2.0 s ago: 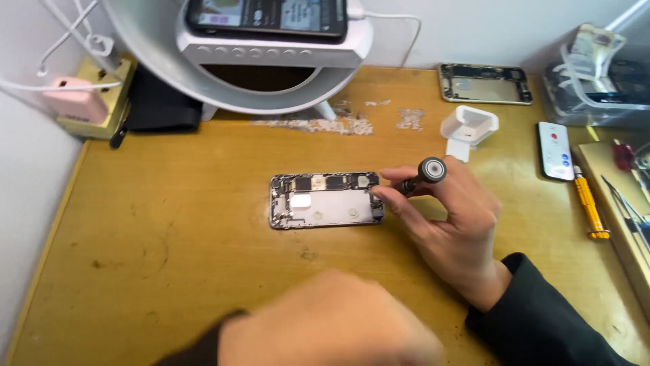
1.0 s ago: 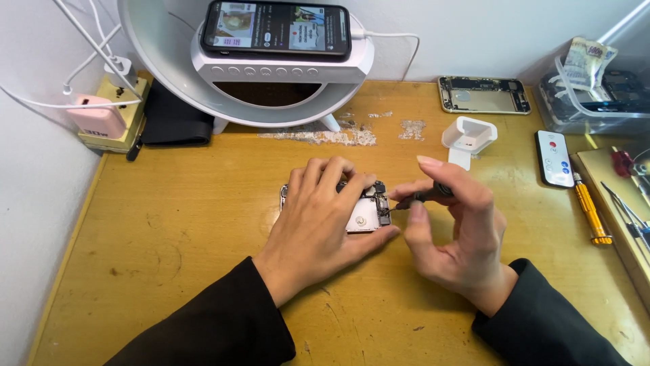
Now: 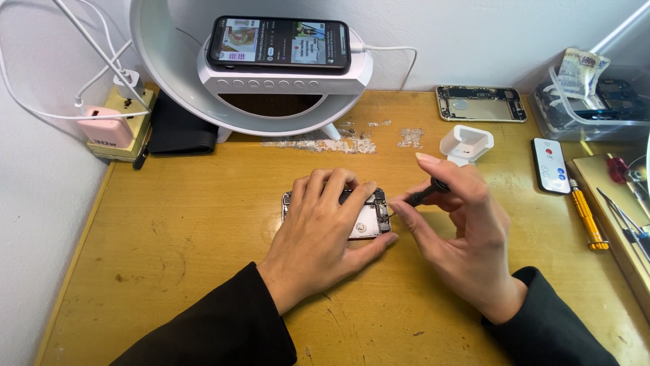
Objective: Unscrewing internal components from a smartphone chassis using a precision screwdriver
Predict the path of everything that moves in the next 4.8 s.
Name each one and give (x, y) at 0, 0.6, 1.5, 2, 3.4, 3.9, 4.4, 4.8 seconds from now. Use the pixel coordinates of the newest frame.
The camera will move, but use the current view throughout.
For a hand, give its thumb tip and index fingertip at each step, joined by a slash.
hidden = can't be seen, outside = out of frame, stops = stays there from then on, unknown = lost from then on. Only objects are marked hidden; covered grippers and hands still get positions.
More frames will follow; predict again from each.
black precision screwdriver: (420, 195) (422, 199) (421, 199) (434, 194) (465, 164) (434, 193) (431, 196) (424, 188)
left hand: (395, 238)/(372, 194) (395, 238)/(374, 196) (393, 239)/(373, 195) (394, 240)/(373, 193) (404, 187)/(397, 150) (397, 243)/(373, 196) (400, 244)/(382, 199) (396, 243)/(382, 203)
right hand: (396, 211)/(426, 164) (394, 209)/(420, 168) (413, 211)/(425, 164) (414, 203)/(457, 151) (451, 161)/(493, 144) (414, 198)/(448, 162) (415, 199)/(443, 165) (397, 186)/(423, 155)

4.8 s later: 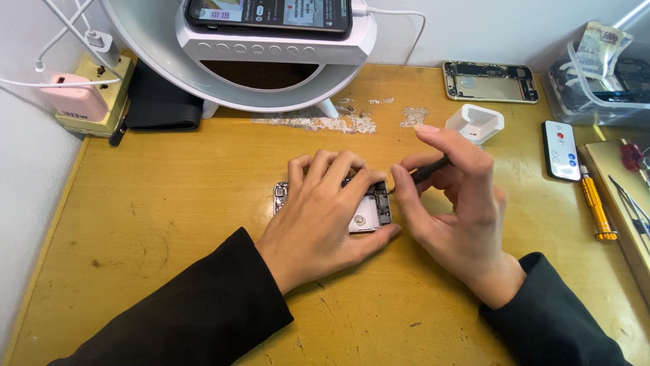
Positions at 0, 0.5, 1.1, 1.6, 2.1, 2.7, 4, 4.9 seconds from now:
black precision screwdriver: (429, 171) (427, 183) (427, 186) (426, 190) (433, 181) (453, 175) (423, 201) (424, 199)
left hand: (395, 229)/(382, 186) (393, 236)/(382, 187) (396, 234)/(383, 187) (397, 238)/(383, 186) (398, 238)/(384, 189) (388, 205)/(376, 197) (378, 194)/(364, 197) (388, 208)/(373, 206)
right hand: (399, 168)/(429, 133) (400, 191)/(430, 153) (391, 192)/(426, 162) (425, 204)/(419, 162) (407, 183)/(442, 145) (430, 173)/(480, 136) (408, 207)/(424, 171) (395, 206)/(431, 163)

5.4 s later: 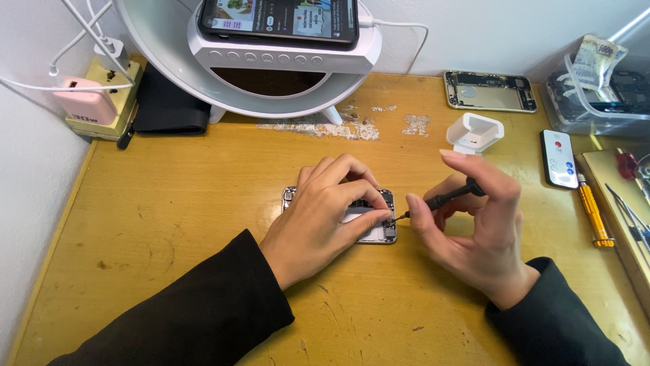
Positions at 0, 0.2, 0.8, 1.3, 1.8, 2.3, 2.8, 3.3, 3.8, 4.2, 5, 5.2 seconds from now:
black precision screwdriver: (440, 200) (449, 200) (450, 198) (483, 164) (481, 165) (477, 165) (477, 166) (475, 165) (475, 165) (474, 164) (464, 185) (461, 186)
opened silver smartphone chassis: (339, 216) (339, 216) (339, 215) (355, 209) (355, 209) (355, 209) (355, 209) (355, 209) (355, 209) (355, 209) (357, 222) (356, 222)
left hand: (388, 216)/(380, 215) (391, 219)/(381, 219) (391, 225)/(382, 221) (392, 184)/(382, 187) (408, 152)/(396, 150) (408, 150)/(394, 153) (399, 153)/(382, 149) (413, 145)/(392, 146) (422, 152)/(395, 146) (416, 136)/(395, 139) (370, 215)/(348, 193) (397, 236)/(376, 207)
right hand: (411, 199)/(456, 162) (423, 194)/(476, 161) (419, 194)/(477, 158) (463, 146)/(515, 127) (457, 150)/(509, 128) (454, 151)/(502, 128) (453, 153)/(500, 129) (450, 155)/(499, 127) (449, 155)/(496, 129) (448, 155)/(494, 128) (441, 176)/(491, 144) (436, 176)/(485, 144)

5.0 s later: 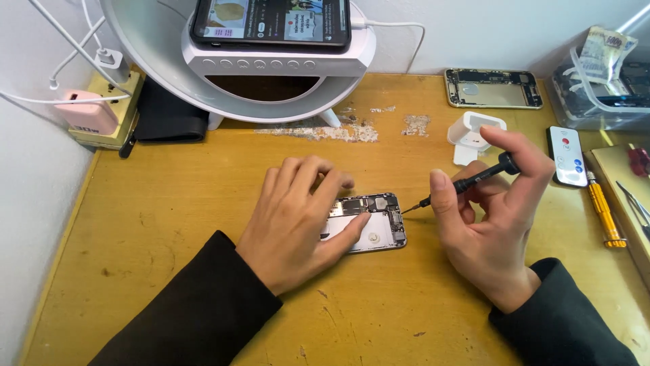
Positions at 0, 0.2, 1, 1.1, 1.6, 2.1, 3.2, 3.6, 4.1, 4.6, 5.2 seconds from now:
black precision screwdriver: (460, 185) (457, 185) (468, 174) (469, 174) (473, 171) (472, 171) (472, 167) (469, 170) (449, 199) (449, 200) (436, 220)
left hand: (366, 217)/(343, 195) (393, 238)/(371, 209) (395, 212)/(391, 215) (394, 213)/(391, 216) (402, 215)/(389, 214) (369, 206)/(382, 215) (404, 131)/(397, 137) (394, 133)/(391, 132) (385, 232)/(391, 200) (400, 246)/(392, 204) (400, 242)/(391, 208)
right hand: (437, 175)/(486, 141) (432, 176)/(480, 142) (444, 160)/(495, 126) (446, 160)/(495, 127) (451, 154)/(499, 125) (451, 155)/(497, 126) (450, 152)/(495, 123) (448, 157)/(493, 125) (420, 193)/(464, 161) (423, 191)/(465, 163) (403, 206)/(439, 194)

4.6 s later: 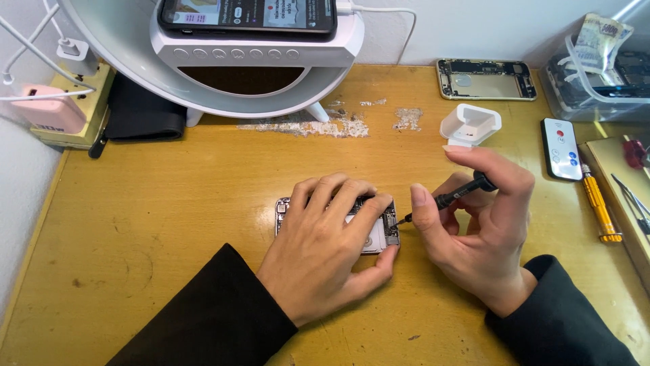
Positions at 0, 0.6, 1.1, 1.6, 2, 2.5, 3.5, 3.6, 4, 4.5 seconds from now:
black precision screwdriver: (445, 200) (431, 222) (434, 212) (436, 213) (443, 206) (473, 183) (479, 164) (478, 163) (478, 162) (458, 196)
left hand: (393, 250)/(385, 205) (393, 245)/(383, 209) (392, 249)/(386, 204) (391, 249)/(384, 203) (392, 247)/(385, 203) (396, 223)/(388, 222) (386, 218)/(377, 226) (387, 216)/(378, 226) (391, 223)/(385, 226) (373, 232)/(385, 227)
right hand: (417, 191)/(462, 161) (396, 207)/(434, 195) (403, 220)/(440, 179) (431, 225)/(444, 182) (415, 197)/(461, 162) (451, 163)/(503, 139) (464, 141)/(507, 121) (464, 139)/(507, 121) (465, 138)/(507, 121) (433, 181)/(483, 152)

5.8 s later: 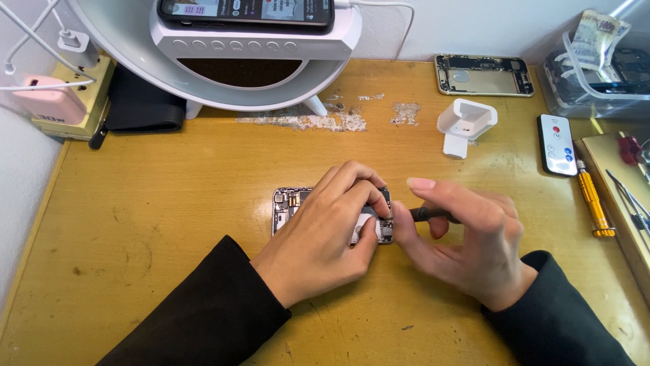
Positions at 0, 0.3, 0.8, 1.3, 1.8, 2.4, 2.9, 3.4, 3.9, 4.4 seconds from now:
black precision screwdriver: (427, 213) (430, 213) (455, 193) (487, 151) (479, 154) (477, 154) (476, 155) (474, 155) (475, 157) (467, 163)
left hand: (366, 225)/(378, 218) (364, 223)/(379, 216) (390, 220)/(380, 219) (405, 130)/(394, 126) (408, 127)/(403, 121) (403, 125)/(408, 109) (403, 137)/(372, 123) (408, 119)/(375, 116) (403, 119)/(375, 127) (400, 122)/(380, 124)
right hand: (397, 204)/(425, 186) (403, 208)/(429, 180) (428, 180)/(485, 153) (465, 134)/(522, 114) (455, 142)/(511, 116) (452, 143)/(505, 115) (451, 145)/(503, 116) (447, 145)/(500, 116) (451, 146)/(503, 117) (444, 153)/(495, 121)

